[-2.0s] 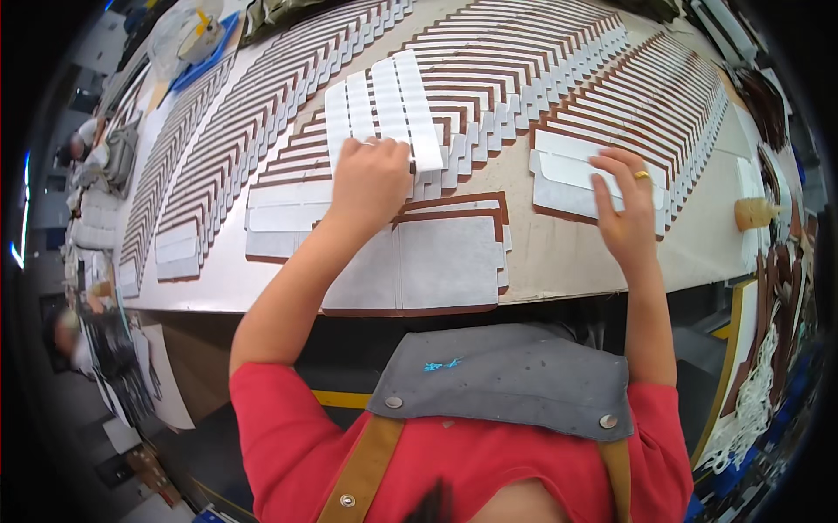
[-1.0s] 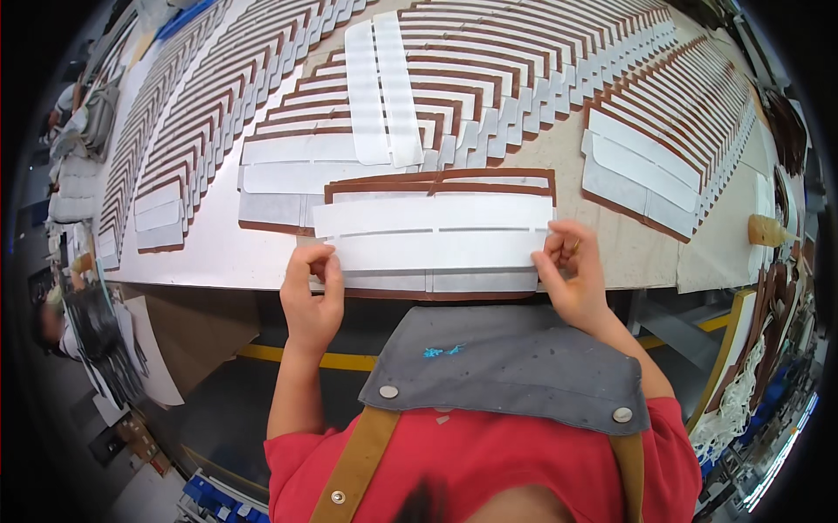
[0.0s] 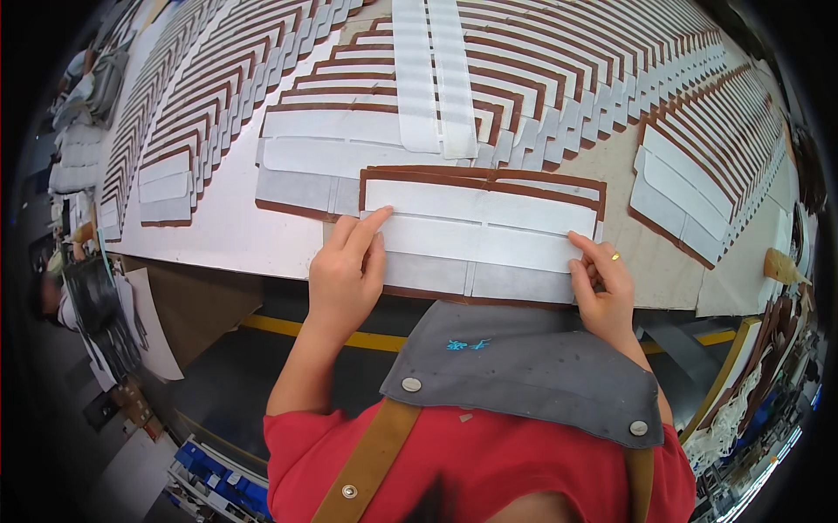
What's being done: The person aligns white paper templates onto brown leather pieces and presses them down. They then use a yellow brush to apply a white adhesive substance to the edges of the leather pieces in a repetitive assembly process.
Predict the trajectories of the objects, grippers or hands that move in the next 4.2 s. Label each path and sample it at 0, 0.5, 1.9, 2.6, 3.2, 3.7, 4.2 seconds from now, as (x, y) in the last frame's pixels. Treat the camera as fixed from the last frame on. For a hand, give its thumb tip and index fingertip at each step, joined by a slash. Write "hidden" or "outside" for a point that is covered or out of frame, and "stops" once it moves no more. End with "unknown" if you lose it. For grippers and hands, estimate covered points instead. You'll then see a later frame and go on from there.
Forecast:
white slotted paper template: (482, 225) (478, 222) (475, 227) (474, 218) (469, 212) (489, 220) (526, 222)
brown leather piece with grey lining: (478, 243) (478, 243) (478, 243) (476, 243) (481, 237) (503, 245) (539, 245)
left hand: (374, 239)/(386, 211) (372, 239)/(383, 209) (396, 246)/(384, 215) (367, 217)/(354, 190) (368, 178)/(376, 189) (359, 195)/(367, 201) (390, 196)/(397, 200)
right hand: (573, 264)/(570, 237) (571, 264)/(574, 225) (507, 200)/(510, 194) (512, 191)/(513, 184) (486, 280)/(488, 224) (595, 254)/(614, 216) (631, 236)/(644, 198)

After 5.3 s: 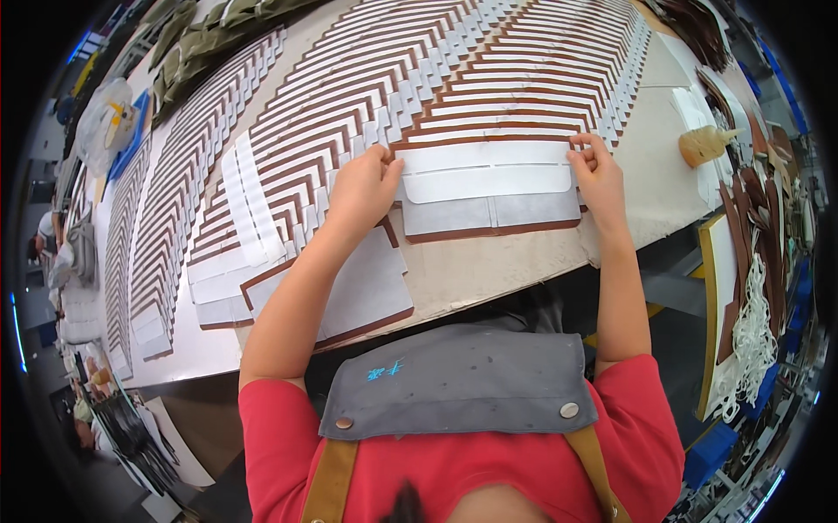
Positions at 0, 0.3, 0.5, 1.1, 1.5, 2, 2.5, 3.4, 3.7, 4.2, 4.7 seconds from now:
white slotted paper template: (247, 200) (247, 200) (247, 200) (250, 206) (204, 221) (226, 261) (233, 273) (205, 265) (219, 272) (266, 280) (314, 286)
brown leather piece with grey lining: (351, 290) (351, 290) (351, 290) (351, 290) (351, 290) (334, 291) (313, 302) (321, 299) stops
left hand: (399, 164)/(389, 167) (401, 165)/(376, 155) (307, 188)/(293, 187) (260, 259)/(257, 249) (193, 262)/(190, 256) (145, 330)/(141, 322) (158, 343)/(155, 332) (169, 353)/(160, 343) (171, 358)/(162, 347) (214, 337)/(208, 333) (274, 329)/(269, 316)
right hand: (570, 154)/(573, 144) (576, 153)/(574, 145) (577, 151)/(573, 143) (594, 145)/(589, 134) (395, 173)/(389, 154) (374, 227)/(376, 224) (343, 300)/(342, 265) (335, 279)/(320, 272) (313, 384)/(311, 360) (372, 240)/(384, 202) (405, 271)/(391, 258)

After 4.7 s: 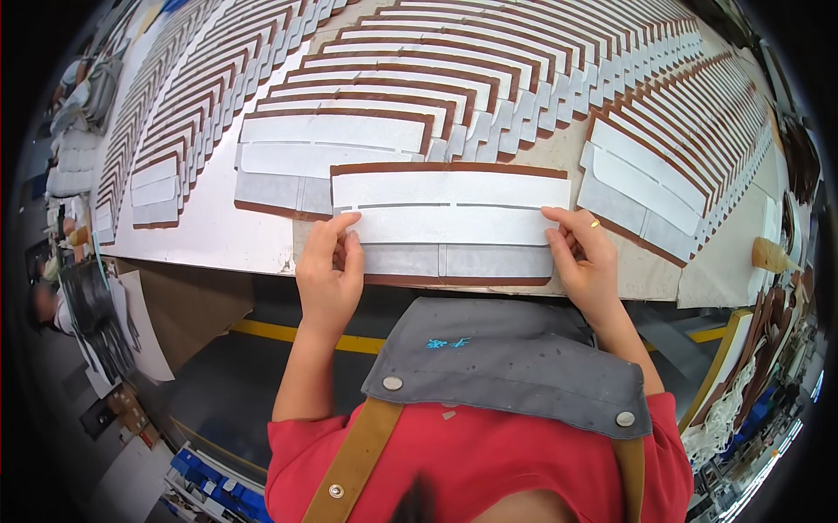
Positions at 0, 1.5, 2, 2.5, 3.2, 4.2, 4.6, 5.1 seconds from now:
white slotted paper template: (452, 205) (449, 207) (448, 206) (445, 207) (448, 206) (449, 203) (447, 203) (519, 195)
brown leather piece with grey lining: (448, 225) (448, 225) (448, 225) (448, 225) (448, 225) (448, 221) (446, 226) (514, 214)
left hand: (353, 235)/(356, 217) (347, 234)/(355, 199) (349, 232)/(355, 199) (350, 234)/(357, 199) (350, 232)/(357, 201) (387, 231)/(388, 197) (339, 204)/(315, 168) (399, 178)/(384, 128)
right hand: (549, 233)/(546, 214) (547, 233)/(543, 200) (485, 207)/(479, 193) (474, 175)/(473, 166) (472, 186)/(463, 175) (563, 189)/(559, 170) (556, 208)/(562, 198) (613, 216)/(616, 209)

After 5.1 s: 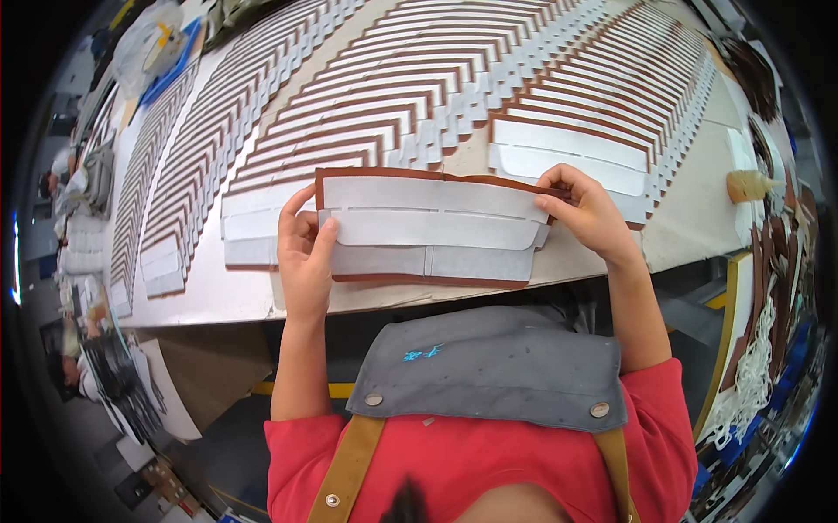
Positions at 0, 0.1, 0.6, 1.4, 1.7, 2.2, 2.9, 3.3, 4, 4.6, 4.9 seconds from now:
white slotted paper template: (439, 212) (468, 209) (554, 174) (559, 163) (565, 171) stops
brown leather piece with grey lining: (435, 229) (465, 227) (552, 192) (557, 182) (564, 190) stops
yellow-handled glue brush: (161, 42) (161, 42) (161, 42) (161, 42) (161, 42) (161, 42) (161, 42) (161, 42) (161, 42) (155, 53) (147, 53)
left hand: (333, 224)/(315, 188) (360, 214)/(343, 175) (472, 181)/(476, 157) (504, 168)/(505, 145) (548, 177)/(550, 150) (552, 186)/(550, 148) (337, 243)/(323, 205) (186, 279)/(177, 269) (165, 306)/(158, 300) (178, 312)/(171, 306) (174, 309)/(168, 303)
right hand: (537, 203)/(540, 196) (568, 197)/(567, 192) (632, 165)/(637, 154) (630, 165)/(628, 159) (677, 168)/(672, 159) (692, 201)/(686, 191) (670, 164)/(659, 160) (426, 41)/(413, 51) (180, 53)/(186, 54) (173, 34)/(183, 34) (169, 25)/(175, 32)

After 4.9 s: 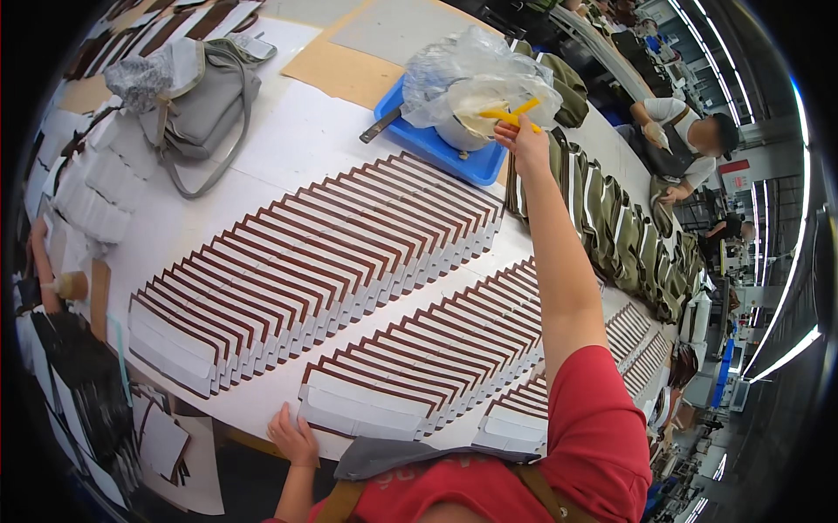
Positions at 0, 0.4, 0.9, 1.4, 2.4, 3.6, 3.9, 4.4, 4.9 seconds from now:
yellow-handled glue brush: (498, 116) (502, 141) (501, 141) (528, 140) (530, 159) (590, 280) (643, 402) (659, 438) (677, 421)
left hand: (301, 419)/(283, 405) (300, 417)/(285, 403) (300, 417)/(284, 402) (301, 416)/(286, 402) (301, 415)/(287, 401) (265, 409)/(252, 395) (388, 401)/(381, 379) (613, 393)/(625, 385) (627, 404)/(633, 398)
right hand: (522, 114)/(508, 120) (534, 153)/(523, 153) (529, 157)/(513, 155) (557, 156)/(546, 152) (555, 168)/(546, 161) (606, 288)/(592, 289) (652, 409)/(645, 406) (667, 443)/(661, 439) (680, 421)/(678, 417)

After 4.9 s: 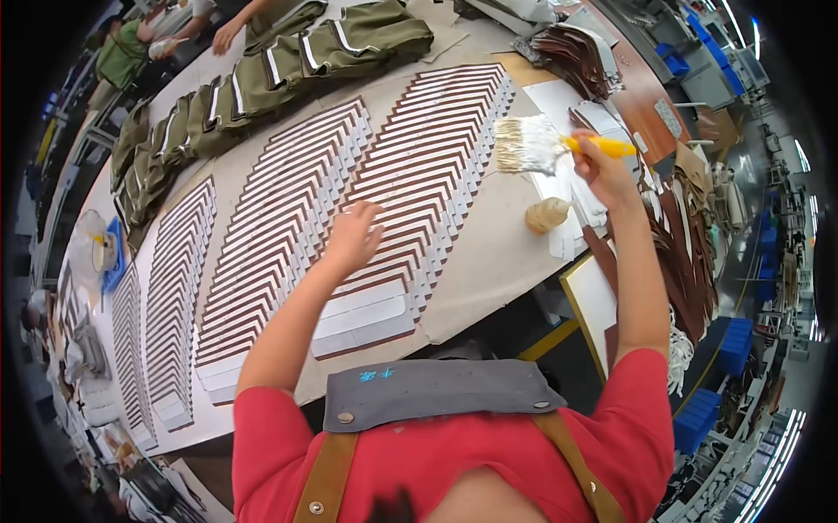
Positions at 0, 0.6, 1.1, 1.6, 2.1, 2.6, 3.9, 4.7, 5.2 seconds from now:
yellow-handled glue brush: (560, 144) (468, 103) (482, 52) (478, 48) (466, 48) (431, 60) (495, 60) (502, 73) (505, 55)
left hand: (378, 230)/(379, 212) (426, 164)/(421, 144) (423, 153)/(420, 138) stops
right hand: (580, 136)/(570, 134) (467, 99)/(465, 101) (479, 55)/(483, 54) (476, 46)/(484, 48) (461, 51)/(468, 53) (429, 66)/(432, 63) (497, 55)/(497, 56) (506, 65)/(505, 66) (506, 53)/(510, 52)

